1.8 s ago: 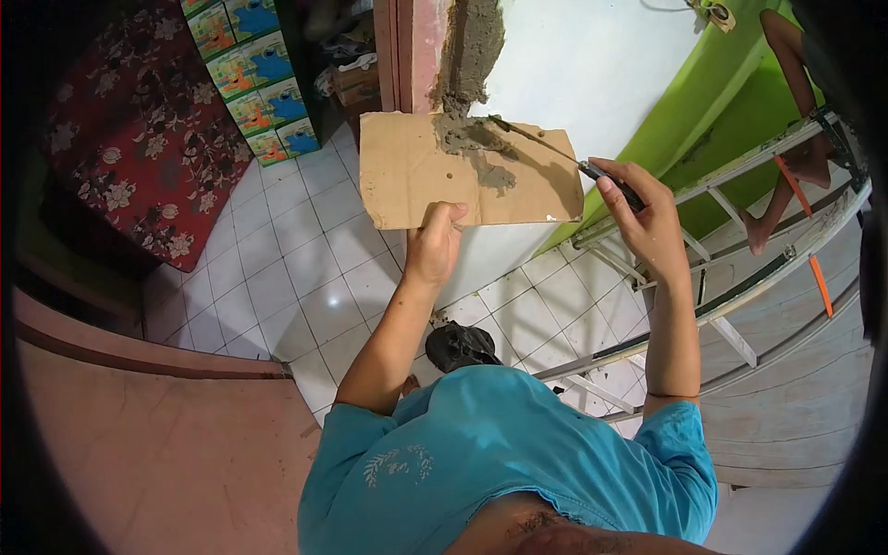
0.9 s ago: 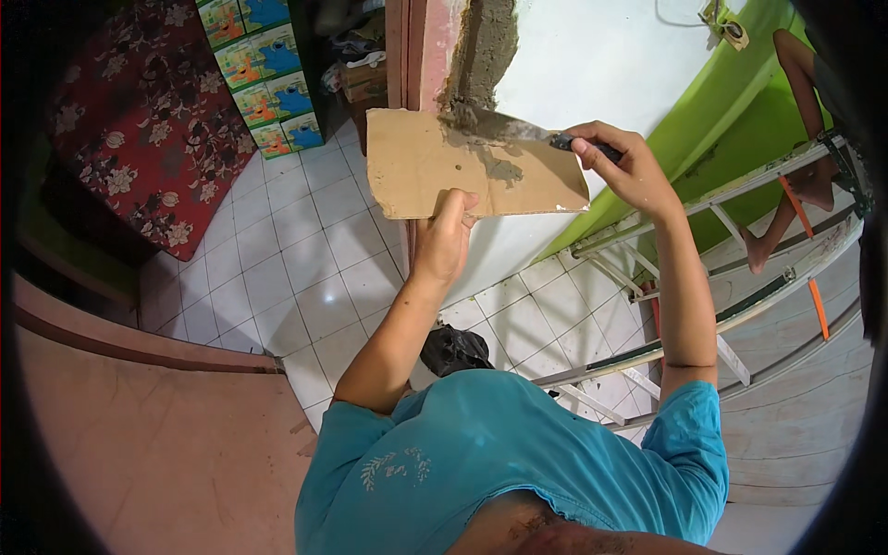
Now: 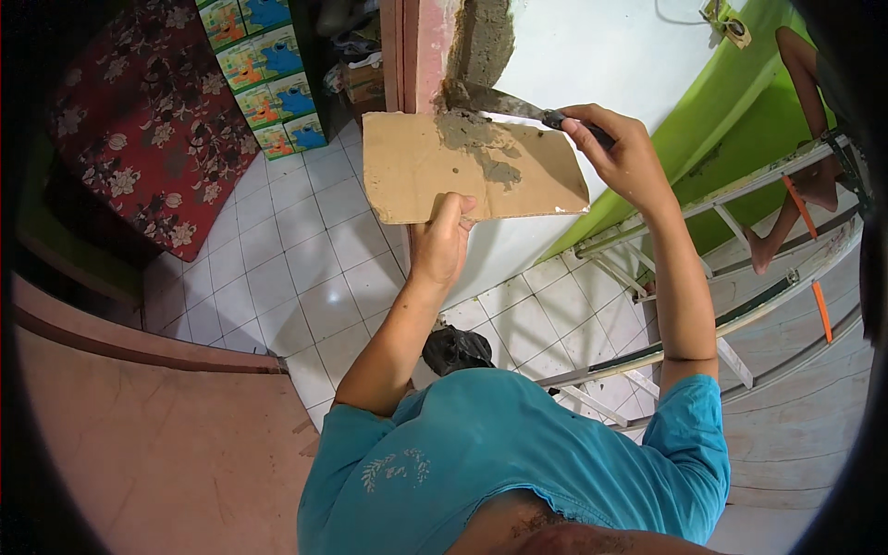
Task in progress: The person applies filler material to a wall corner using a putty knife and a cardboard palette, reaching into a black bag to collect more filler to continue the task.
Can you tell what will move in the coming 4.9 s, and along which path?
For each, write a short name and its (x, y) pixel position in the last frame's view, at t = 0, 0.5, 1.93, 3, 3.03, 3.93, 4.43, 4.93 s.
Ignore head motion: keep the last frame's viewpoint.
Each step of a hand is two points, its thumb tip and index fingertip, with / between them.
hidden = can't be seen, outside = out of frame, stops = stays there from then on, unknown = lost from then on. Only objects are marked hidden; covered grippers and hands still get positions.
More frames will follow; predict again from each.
black-handled putty knife: (537, 114) (528, 118) (532, 103) (534, 90) (535, 87) (545, 87) (551, 82) (529, 140)
left hand: (465, 196)/(457, 170) (466, 198)/(457, 170) (458, 195)/(454, 164) (454, 198)/(444, 157) (454, 198)/(444, 157) (450, 198)/(435, 159) (453, 198)/(440, 159) (455, 204)/(451, 169)
right hand: (567, 125)/(564, 120) (559, 133)/(560, 127) (568, 102)/(554, 98) (566, 92)/(551, 86) (567, 92)/(553, 85) (578, 87)/(563, 81) (582, 87)/(566, 84) (566, 154)/(553, 132)

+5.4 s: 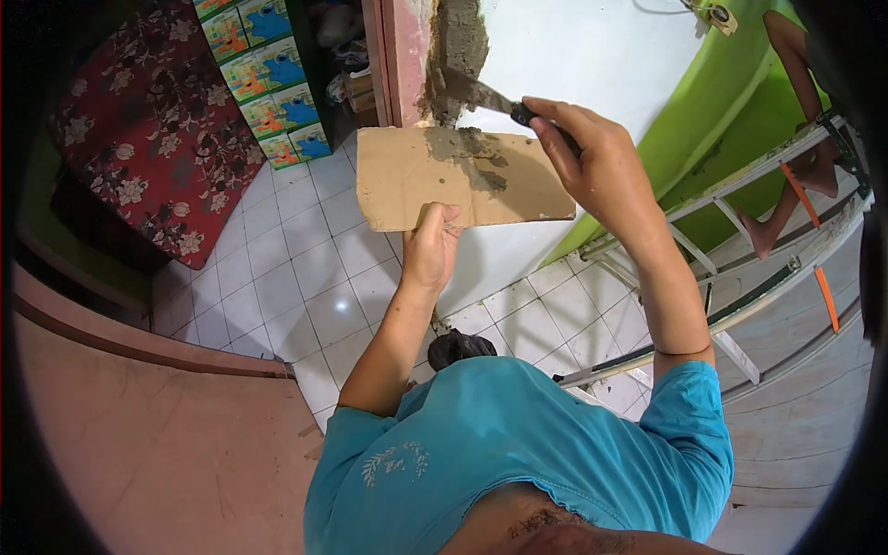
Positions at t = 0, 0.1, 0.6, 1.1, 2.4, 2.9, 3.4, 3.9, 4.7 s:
brown cardboard palette: (465, 178) (465, 177) (464, 182) (460, 188) (450, 212) (448, 217) (441, 251) (427, 256) (417, 339)
black-handled putty knife: (509, 108) (503, 125) (507, 121) (500, 133) (526, 46) (539, 108) (524, 210) (506, 262) (508, 374)
left hand: (448, 209)/(445, 178) (448, 208)/(445, 180) (451, 210)/(447, 192) (444, 221)/(446, 198) (427, 250)/(412, 206) (429, 252)/(413, 208) (415, 278)/(418, 242) (407, 271)/(415, 246) (397, 350)/(402, 336)
right hand: (539, 128)/(533, 111) (536, 136)/(531, 118) (536, 144)/(532, 126) (534, 148)/(530, 130) (561, 57)/(543, 46) (577, 111)/(560, 102) (552, 225)/(550, 212) (525, 283)/(525, 270) (512, 385)/(514, 381)

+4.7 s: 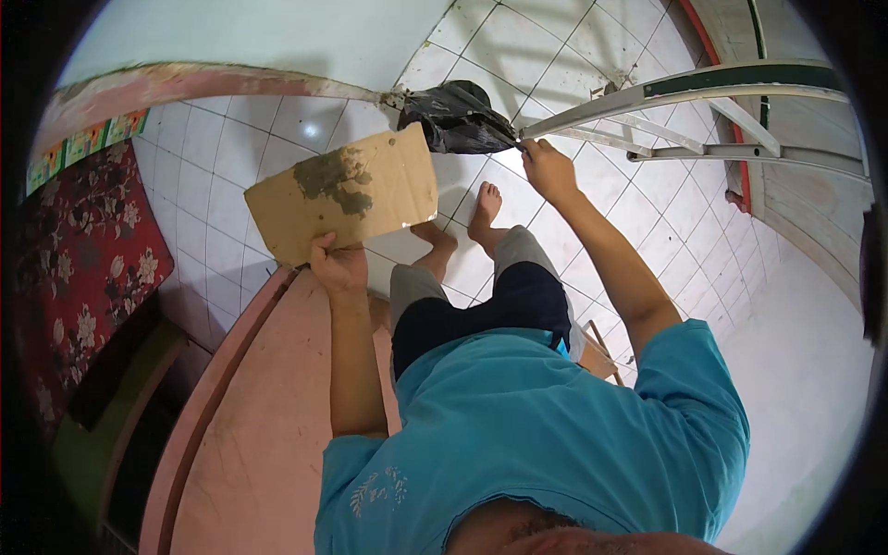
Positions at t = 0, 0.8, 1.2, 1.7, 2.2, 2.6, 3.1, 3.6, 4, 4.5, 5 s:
brown cardboard palette: (344, 193) (355, 148) (354, 138) (358, 139) (355, 146) (354, 147) (358, 145) (357, 145) (348, 147) (347, 145) (359, 156)
black-handled putty knife: (511, 140) (471, 122) hidden hidden hidden (475, 116) (468, 119) (461, 122) (464, 128) (481, 131) (505, 143)
left hand: (329, 234)/(323, 206) (343, 179)/(338, 160) (343, 164)/(336, 146) (343, 167)/(337, 147) (341, 174)/(335, 155) (341, 176)/(335, 155) (344, 174)/(339, 154) (341, 176)/(336, 155) (334, 178)/(328, 158) (333, 177)/(327, 157) (348, 184)/(342, 166)
right hand: (524, 156)/(524, 147) (475, 131)/(482, 128) (475, 123)/(478, 122) (472, 120)/(476, 117) (472, 119)/(474, 117) (483, 125)/(480, 115) (470, 118)/(472, 117) (470, 126)/(470, 121) (476, 133)/(471, 123) (497, 141)/(495, 131) (519, 153)/(517, 140)

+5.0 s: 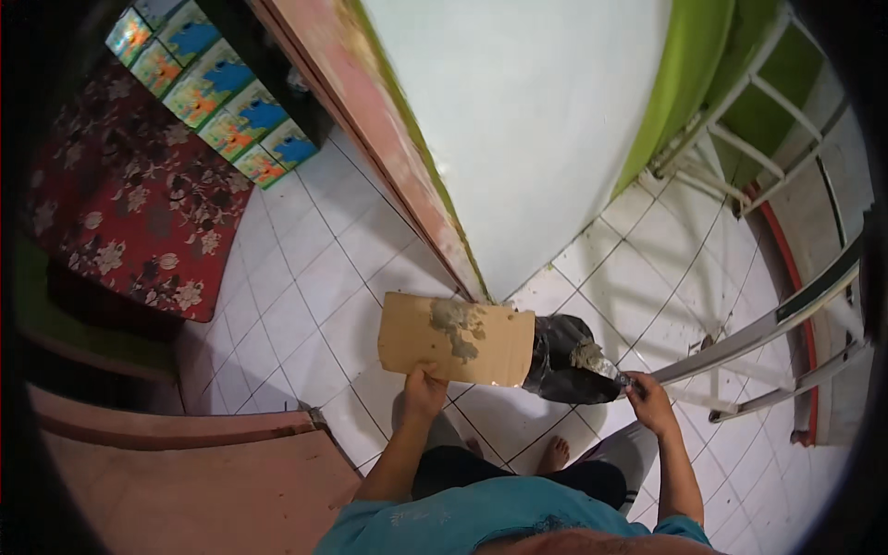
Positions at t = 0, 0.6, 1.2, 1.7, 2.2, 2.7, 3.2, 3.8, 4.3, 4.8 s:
brown cardboard palette: (457, 340) (478, 255) outside outside hidden hidden hidden hidden hidden hidden
black-handled putty knife: (615, 376) (781, 262) hidden hidden hidden hidden hidden hidden hidden hidden
left hand: (430, 363)/(433, 342) (409, 327)/(438, 260) outside outside unknown
right hand: (627, 389)/(628, 374) (820, 299)/(804, 261) unknown

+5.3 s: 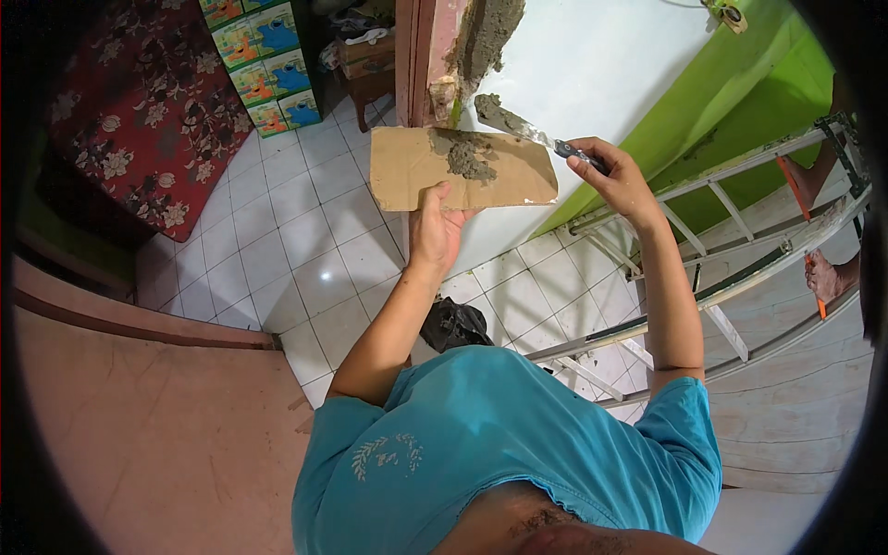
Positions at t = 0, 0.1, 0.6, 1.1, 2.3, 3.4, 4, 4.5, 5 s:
black-handled putty knife: (548, 142) (547, 139) (545, 128) (536, 113) (530, 131) (564, 137) (574, 157) (554, 185) (551, 184)
left hand: (443, 184)/(453, 165) (448, 184)/(456, 164) (475, 181)/(471, 160) (476, 182)/(473, 162) (471, 182)/(467, 164) (467, 188)/(465, 168) stops
right hand: (569, 160)/(567, 150) (568, 157)/(566, 148) (568, 142)/(564, 140) (562, 119)/(562, 132) (552, 142)/(549, 132) (596, 157)/(583, 137) (604, 173)/(602, 153) (579, 202)/(582, 187) (575, 202)/(577, 185)

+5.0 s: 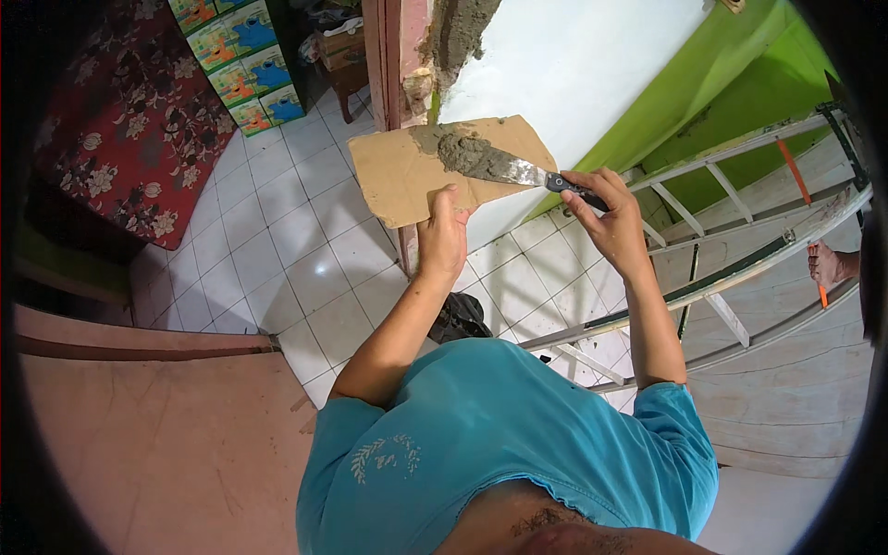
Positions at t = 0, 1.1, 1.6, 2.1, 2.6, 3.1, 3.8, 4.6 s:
black-handled putty knife: (542, 178) (530, 180) (534, 171) (534, 132) (522, 108) (527, 96) (531, 90) (538, 81)
right hand: (569, 196)/(571, 178) (552, 196)/(551, 182) (558, 188)/(556, 174) (561, 149)/(556, 137) (555, 119)/(545, 123) (562, 99)/(556, 115) (566, 91)/(559, 108) (575, 80)/(567, 95)

